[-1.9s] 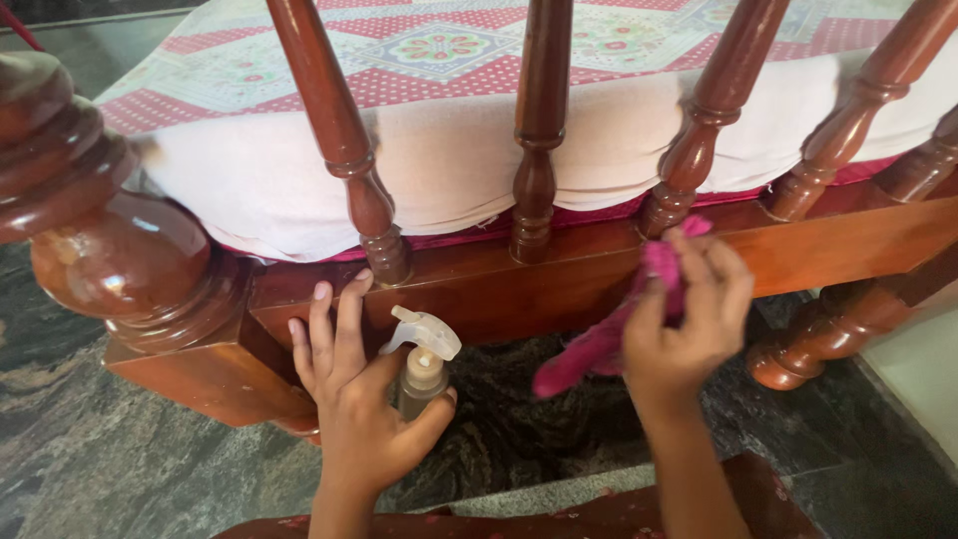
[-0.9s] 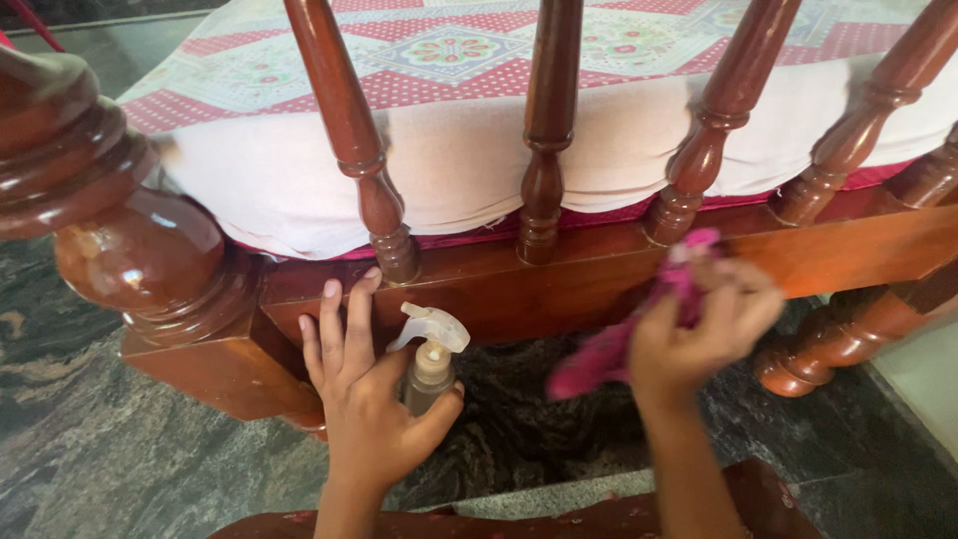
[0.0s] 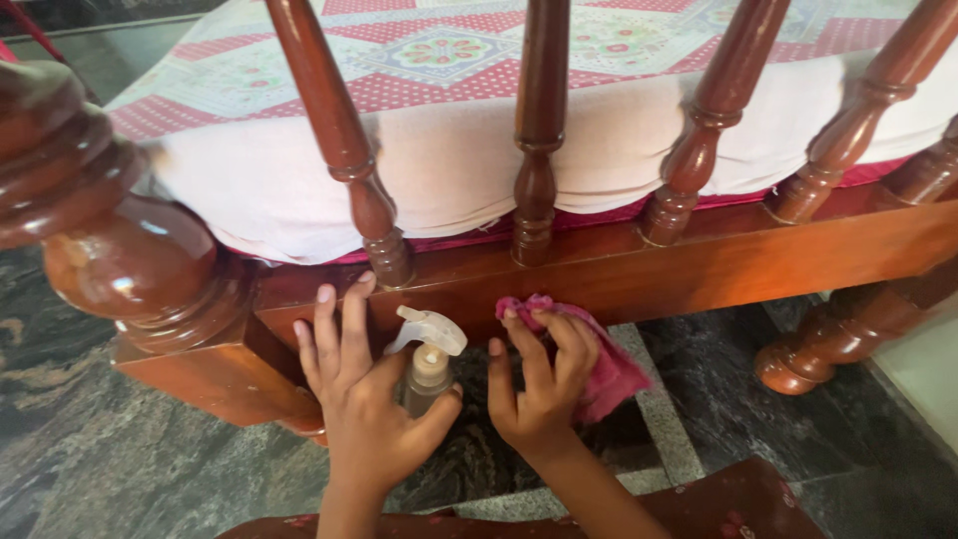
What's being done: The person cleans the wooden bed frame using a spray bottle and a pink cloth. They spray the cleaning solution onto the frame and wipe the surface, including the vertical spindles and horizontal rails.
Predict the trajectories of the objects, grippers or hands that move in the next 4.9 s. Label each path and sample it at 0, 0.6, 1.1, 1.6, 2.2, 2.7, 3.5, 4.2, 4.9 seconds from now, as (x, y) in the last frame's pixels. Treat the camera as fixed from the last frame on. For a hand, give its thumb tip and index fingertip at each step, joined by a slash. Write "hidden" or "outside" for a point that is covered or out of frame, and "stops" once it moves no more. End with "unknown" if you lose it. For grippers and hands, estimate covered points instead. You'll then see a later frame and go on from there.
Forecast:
pink cloth: (594, 353) (759, 316) (610, 300) (674, 278) (723, 283) (526, 315) (779, 271) (586, 304) (861, 316)
right hand: (507, 340)/(519, 314) (714, 267)/(741, 252) (565, 309)/(584, 266) (666, 278)/(665, 245) (694, 275)/(743, 243) (514, 338)/(509, 308) (761, 265)/(799, 255) (586, 299)/(581, 283) (936, 309)/outside

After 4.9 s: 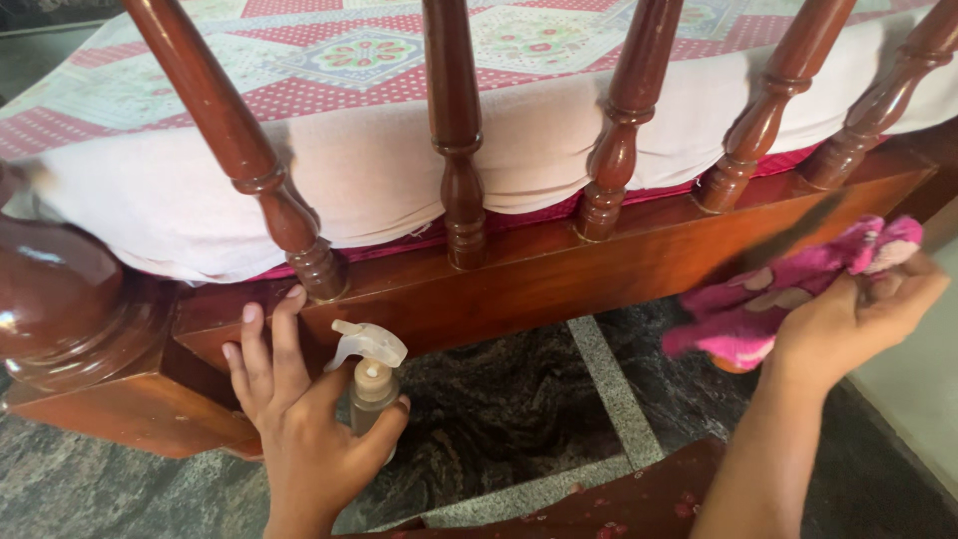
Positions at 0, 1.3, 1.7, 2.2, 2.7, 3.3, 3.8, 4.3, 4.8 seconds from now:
pink cloth: (786, 290) (675, 270) (545, 279) (764, 246) (482, 326) (737, 254) (669, 275) (414, 358) (605, 274)
right hand: (849, 279)/(879, 256) (695, 275)/(693, 255) (543, 300)/(553, 274) (747, 257)/(786, 239) (480, 346)/(464, 328) (735, 263)/(755, 251) (685, 259)/(704, 252) (444, 366)/(426, 347) (616, 276)/(625, 245)

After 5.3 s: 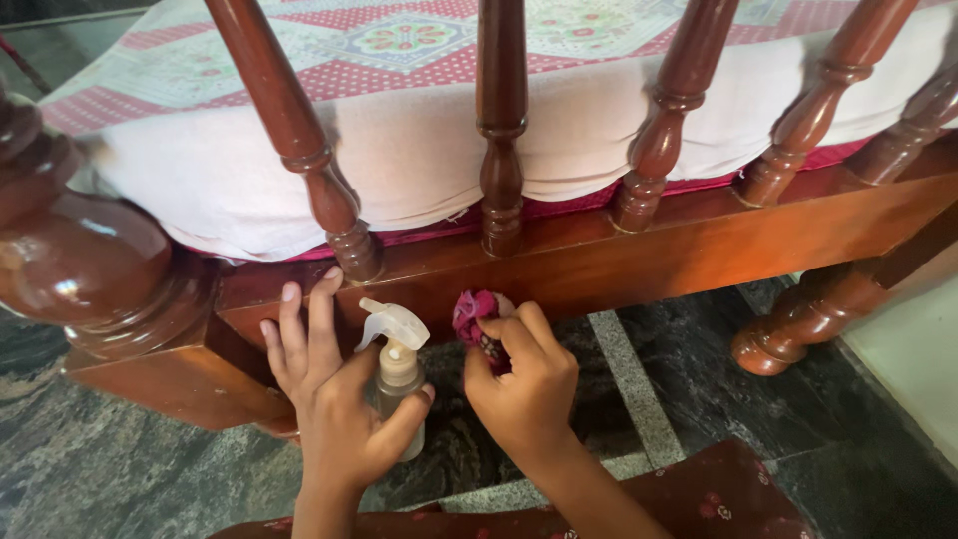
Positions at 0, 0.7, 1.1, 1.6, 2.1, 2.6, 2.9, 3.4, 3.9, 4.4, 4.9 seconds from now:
pink cloth: (479, 319) (505, 296) (442, 399) (479, 306) (445, 446) (488, 305) (596, 264) (705, 250) (582, 259) (585, 362) (653, 307)
left hand: (423, 394)/(394, 355) (422, 398)/(395, 357) (419, 399)/(395, 352) (417, 400)/(392, 358) (418, 407)/(396, 359) (419, 401)/(396, 351) (419, 404)/(399, 359) (422, 402)/(397, 358) (419, 404)/(396, 360) (406, 407)/(385, 370) (406, 407)/(385, 364)
right hand: (484, 339)/(486, 324) (524, 324)/(512, 278) (461, 384)/(426, 347) (496, 335)/(483, 278) (433, 421)/(426, 400) (443, 352)/(448, 310) (574, 287)/(558, 262) (705, 249)/(724, 207) (560, 290)/(588, 226) (562, 260)/(597, 277) (669, 250)/(686, 216)

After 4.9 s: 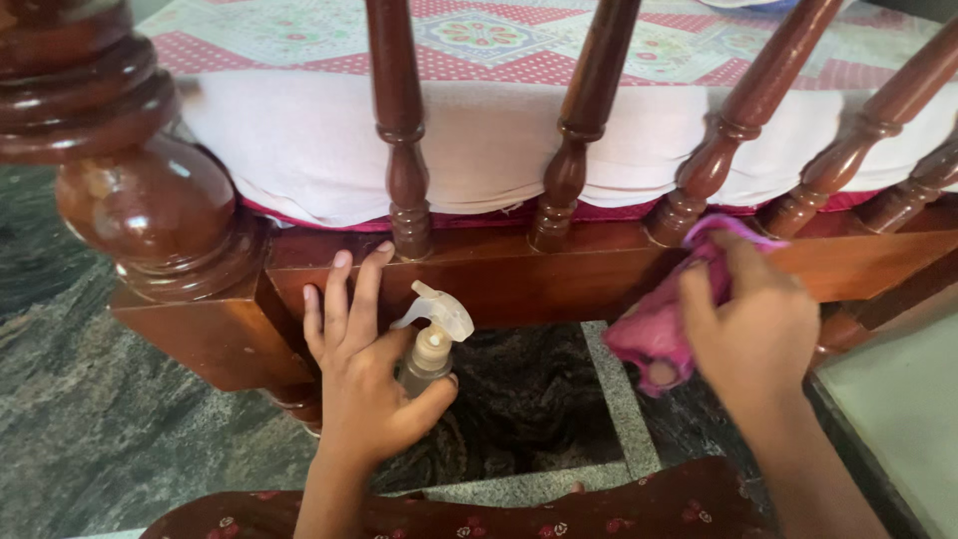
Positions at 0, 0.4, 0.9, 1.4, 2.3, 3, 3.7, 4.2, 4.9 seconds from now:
pink cloth: (674, 311) (659, 315) (620, 305) (678, 312) (731, 297) (725, 289) (520, 340) (707, 303) (540, 342)
right hand: (695, 261)/(712, 232) (687, 248)/(680, 228) (583, 315)/(595, 287) (634, 319)/(668, 298) (663, 302)/(736, 284) (659, 303)/(706, 275) (475, 388)/(483, 346) (649, 307)/(690, 287) (484, 370)/(498, 337)

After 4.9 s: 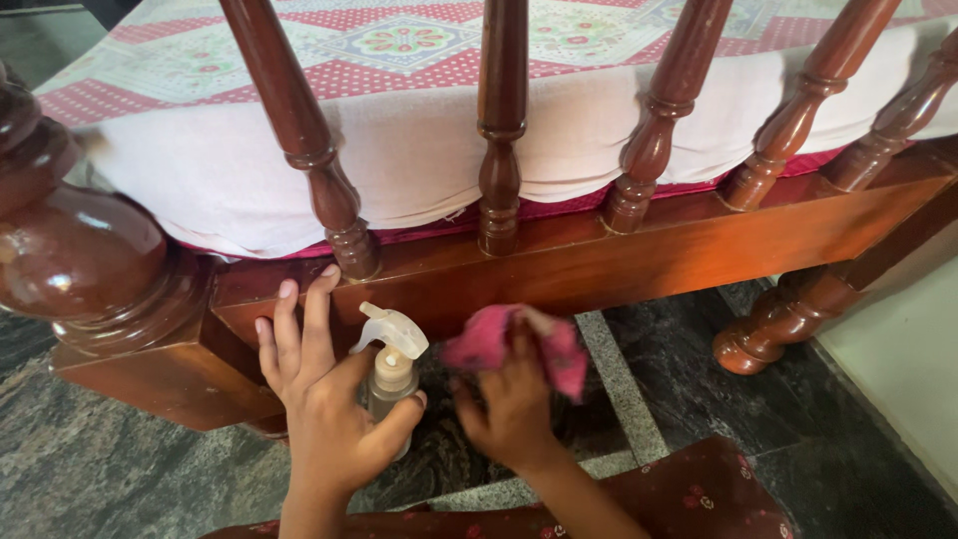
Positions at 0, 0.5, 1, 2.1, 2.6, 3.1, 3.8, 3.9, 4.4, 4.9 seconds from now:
pink cloth: (513, 344) (599, 303) (511, 331) (543, 303) (673, 247) (813, 229) (847, 261) (804, 296) (855, 241) (527, 292)
right hand: (457, 379)/(468, 344) (539, 322)/(557, 302) (482, 359)/(483, 332) (534, 311)/(547, 292) (664, 285)/(666, 238) (788, 266)/(827, 215) (803, 297)/(843, 270) (812, 297)/(822, 273) (843, 241)/(877, 223) (501, 315)/(509, 302)

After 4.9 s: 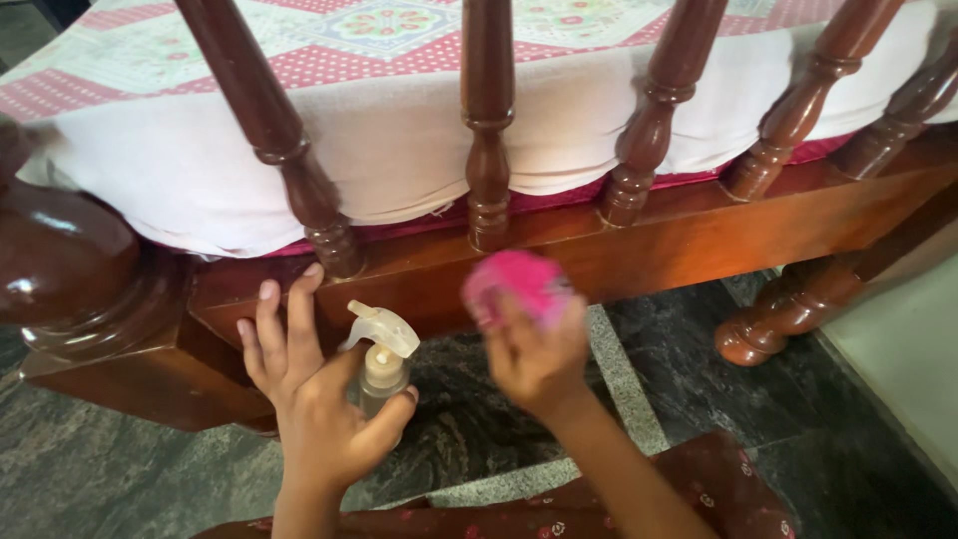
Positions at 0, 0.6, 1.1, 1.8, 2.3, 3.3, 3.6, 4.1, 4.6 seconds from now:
pink cloth: (516, 290) (792, 239) (522, 294) (764, 242) (527, 296) (444, 320) (618, 254) (503, 300) (702, 241)
right hand: (491, 314)/(498, 301) (759, 249)/(792, 234) (521, 317)/(544, 299) (720, 256)/(759, 236) (506, 311)/(531, 286) (449, 359)/(431, 345) (605, 275)/(604, 259) (500, 322)/(507, 304) (678, 272)/(671, 241)

